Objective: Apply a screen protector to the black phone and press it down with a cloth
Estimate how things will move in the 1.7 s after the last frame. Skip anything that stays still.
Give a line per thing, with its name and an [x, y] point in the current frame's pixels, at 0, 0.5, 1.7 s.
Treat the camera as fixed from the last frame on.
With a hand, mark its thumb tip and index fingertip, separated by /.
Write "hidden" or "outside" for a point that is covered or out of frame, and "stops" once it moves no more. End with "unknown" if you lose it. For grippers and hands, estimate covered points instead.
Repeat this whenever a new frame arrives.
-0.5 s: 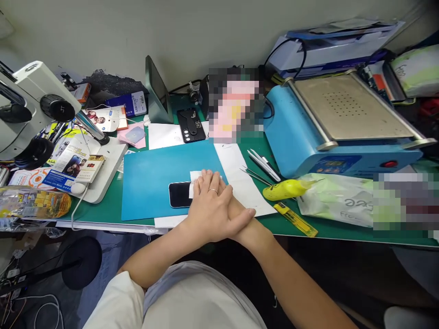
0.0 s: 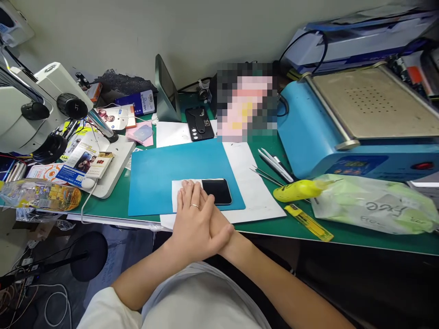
white folded cloth: [186, 195] [216, 186] [214, 186]
left hand: [231, 228]/[214, 196] [283, 220]/[252, 191] [271, 229]/[247, 196]
right hand: [232, 220]/[207, 187] [274, 209]/[248, 183] [271, 222]/[244, 185]

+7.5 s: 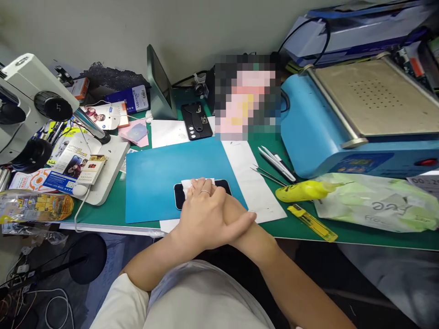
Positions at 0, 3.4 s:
white folded cloth: [197, 191] [217, 190]
left hand: [256, 217]/[225, 198] [290, 230]/[253, 202]

